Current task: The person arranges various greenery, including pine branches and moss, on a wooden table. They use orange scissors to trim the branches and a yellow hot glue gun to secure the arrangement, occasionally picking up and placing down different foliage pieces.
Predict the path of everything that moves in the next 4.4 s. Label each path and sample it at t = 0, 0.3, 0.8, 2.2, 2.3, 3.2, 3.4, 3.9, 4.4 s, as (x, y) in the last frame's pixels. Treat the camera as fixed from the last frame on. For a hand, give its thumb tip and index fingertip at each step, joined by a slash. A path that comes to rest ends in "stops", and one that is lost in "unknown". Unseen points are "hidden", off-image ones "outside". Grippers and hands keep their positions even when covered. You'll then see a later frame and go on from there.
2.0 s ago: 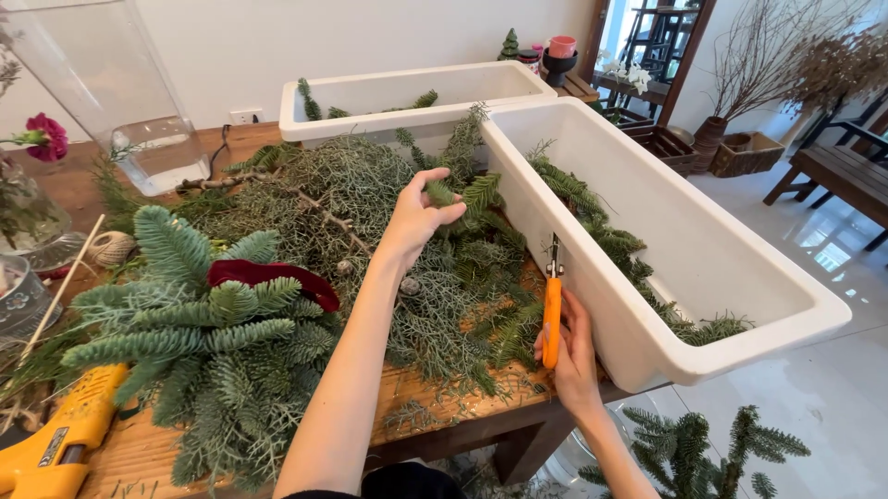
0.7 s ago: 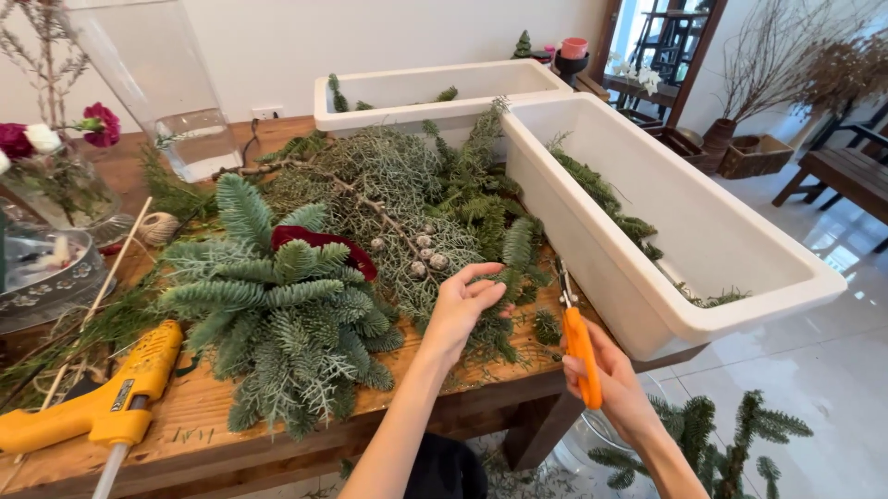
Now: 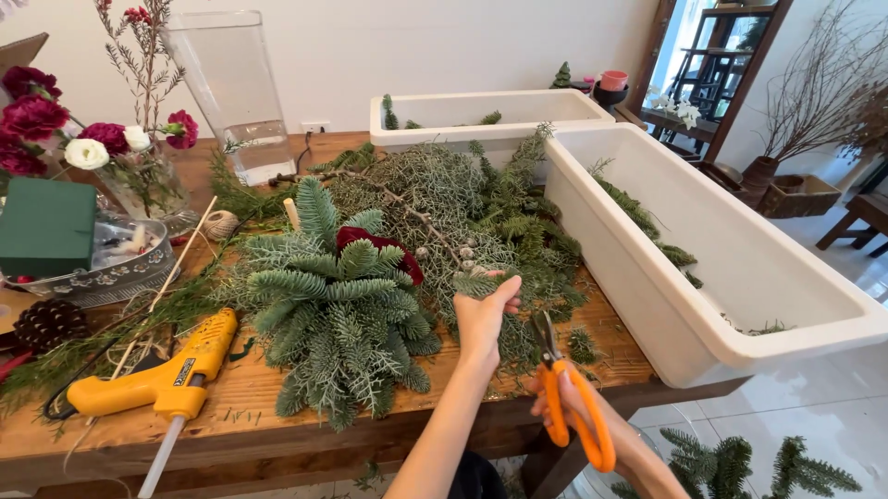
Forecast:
orange-handled scissors: (563, 388) (564, 358) (586, 354) (568, 360) (567, 360) (580, 346) (575, 342) (549, 336) (549, 336)
small fir sprig: (477, 284) (485, 293) (478, 282) (463, 297) (463, 295) (471, 283) (472, 278) (449, 310) (328, 401)
left hand: (521, 282)/(492, 288) (532, 289)/(534, 304) (509, 286)/(492, 285) (490, 301)/(458, 295) (490, 301)/(461, 291) (492, 290)/(493, 285) (493, 284)/(492, 282) (479, 309)/(465, 330) (305, 431)/(277, 368)
right hand: (562, 368)/(533, 384) (558, 327)/(525, 365) (564, 343)/(560, 355) (537, 367)/(551, 359) (538, 366)/(552, 358) (559, 343)/(563, 356) (548, 347)/(557, 352) (513, 335)/(499, 309) (371, 356)/(367, 362)

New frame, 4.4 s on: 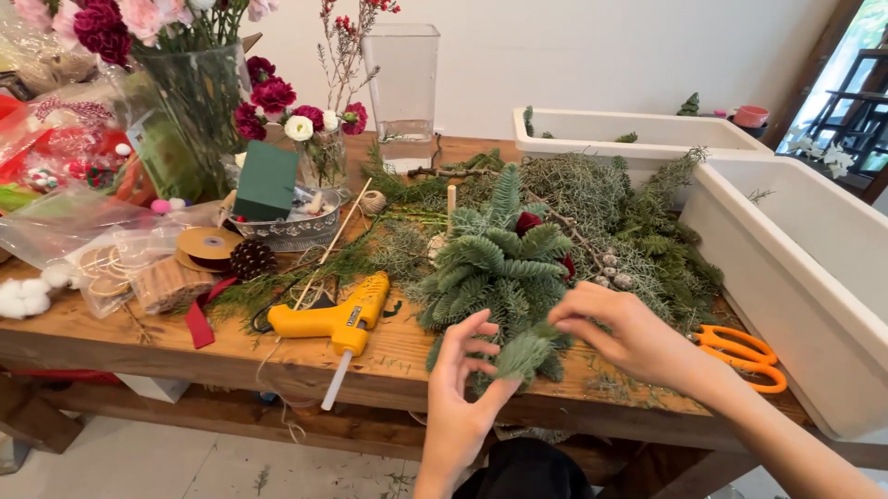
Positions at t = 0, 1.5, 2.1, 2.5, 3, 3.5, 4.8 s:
orange-handled scissors: (728, 355) (729, 362) (730, 367) (733, 354) (728, 367) (713, 350) (696, 360)
small fir sprig: (524, 353) (475, 325) (555, 332) (590, 343) (613, 341) (613, 366) (514, 386)
left hand: (516, 370)/(491, 314) (492, 318)/(488, 300) (591, 336)/(585, 320) (623, 332)/(623, 330) (651, 349)/(626, 323) (637, 364)/(625, 347) (534, 372)/(535, 377)
right hand: (561, 324)/(552, 330) (747, 368)/(725, 328) (738, 378)/(721, 341) (727, 372)/(686, 355) (713, 386)/(693, 382) (707, 357)/(698, 328) (549, 375)/(546, 386)

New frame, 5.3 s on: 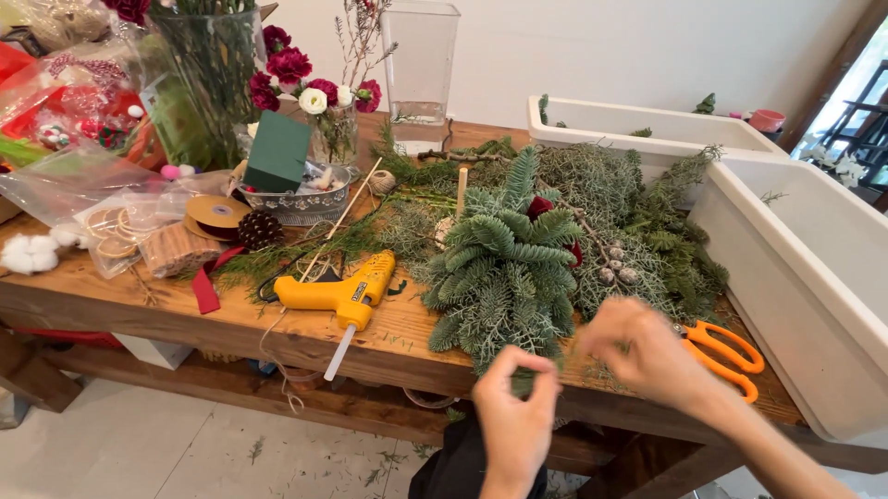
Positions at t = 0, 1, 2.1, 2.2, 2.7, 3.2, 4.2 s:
small fir sprig: (523, 377) (506, 350) (475, 261) (479, 260) (483, 258) (484, 257) (478, 253)
left hand: (551, 373)/(555, 374) (523, 341)/(522, 338) (497, 274)/(493, 277) (494, 275)/(492, 280) (490, 274)/(495, 280) (492, 273)/(498, 271) (488, 268)/(493, 264)
right hand: (592, 342)/(575, 363) (529, 345)/(519, 358) (573, 175)/(567, 157) (558, 167)/(553, 147) (515, 186)/(514, 165) (503, 195)/(510, 163) (532, 215)/(525, 207)

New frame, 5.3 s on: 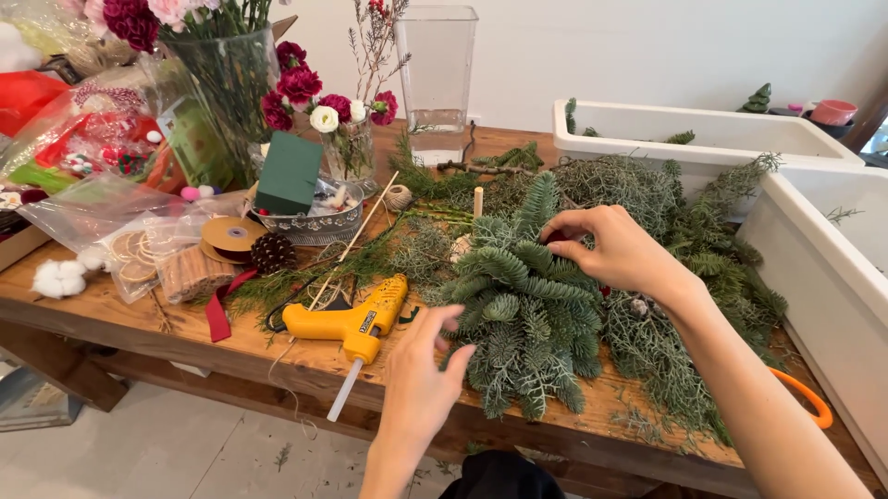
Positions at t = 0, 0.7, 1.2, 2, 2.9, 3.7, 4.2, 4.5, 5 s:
orange-handled scissors: (794, 394) (794, 394) (794, 394) (794, 394) (794, 394) (794, 394) (794, 394) (794, 394) (756, 391)
small fir sprig: (497, 308) (507, 311) (504, 321) (504, 315) (509, 334) (494, 335) (488, 342) (483, 334) (503, 328)
left hand: (471, 350)/(464, 310) (507, 337)/(514, 302) (490, 337)/(494, 323) (491, 323)/(482, 314) (489, 345)/(516, 330) (484, 319)/(484, 309) (479, 337)/(477, 310) (468, 315)/(485, 318) (513, 354)/(506, 317)
right hand: (551, 247)/(538, 241) (550, 249)/(539, 241) (550, 249)/(539, 239) (550, 246)/(539, 238) (552, 248)/(541, 237) (516, 356)/(505, 340) (505, 359)/(501, 335) (504, 356)/(502, 341) (734, 375)/(730, 345)

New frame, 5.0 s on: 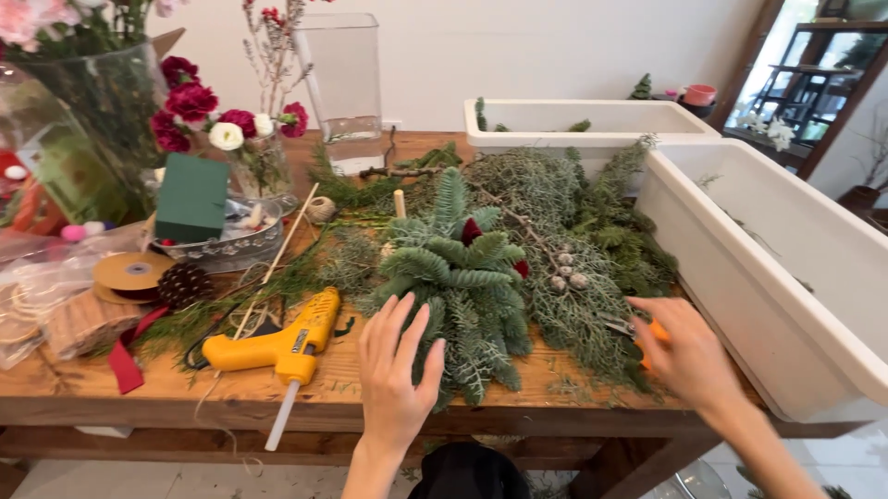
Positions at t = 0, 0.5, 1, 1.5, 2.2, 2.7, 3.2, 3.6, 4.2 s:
orange-handled scissors: (649, 337) (668, 362) (708, 340) (708, 331) (636, 301) (631, 293) (633, 320) (659, 333) (661, 324)
blue-green cypress branch: (580, 308) (580, 308) (591, 315) (601, 288) (575, 273) (575, 267) (565, 295) stops
small blue-green cypress sprig: hidden hidden hidden hidden (576, 233) (575, 233) (565, 209) (552, 290) (605, 295)
left hand: (441, 342)/(430, 308) (498, 311)/(507, 293) (573, 313)/(579, 308) (579, 273)/(586, 282) (571, 232)/(575, 239) (579, 240)/(576, 227) (607, 208)/(598, 206) (550, 271)/(588, 272) (572, 330)/(573, 314)
right hand: (634, 327)/(629, 302) (668, 377)/(659, 330) (701, 352)/(690, 320) (685, 344)/(678, 311) (626, 321)/(634, 280) (622, 311)/(632, 274) (630, 337)/(636, 297) (642, 295)/(626, 287) (673, 275)/(661, 287)

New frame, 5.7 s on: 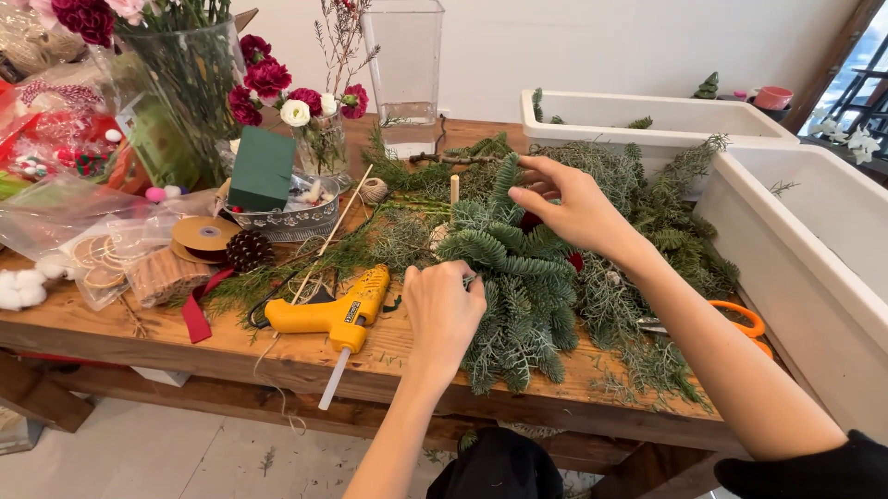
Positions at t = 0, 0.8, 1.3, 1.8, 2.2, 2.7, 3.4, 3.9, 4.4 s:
small blue-green cypress sprig: (469, 281) (473, 278) (477, 271) (482, 269) (480, 270) (466, 292) stops
left hand: (474, 282)/(472, 282) (477, 277)/(478, 280) (481, 275)/(480, 276) (484, 274)/(484, 275) (492, 275)/(485, 275) (442, 312)/(434, 291) (438, 323)/(446, 315) (440, 302)/(439, 222) (465, 288)/(470, 276)
right hand: (510, 193)/(519, 161) (510, 222)/(519, 212) (514, 221)/(518, 211) (513, 221)/(517, 212) (512, 221)/(514, 215) (504, 270)/(499, 264) (527, 291)/(503, 275) (528, 260)/(480, 244) (614, 205)/(596, 190)

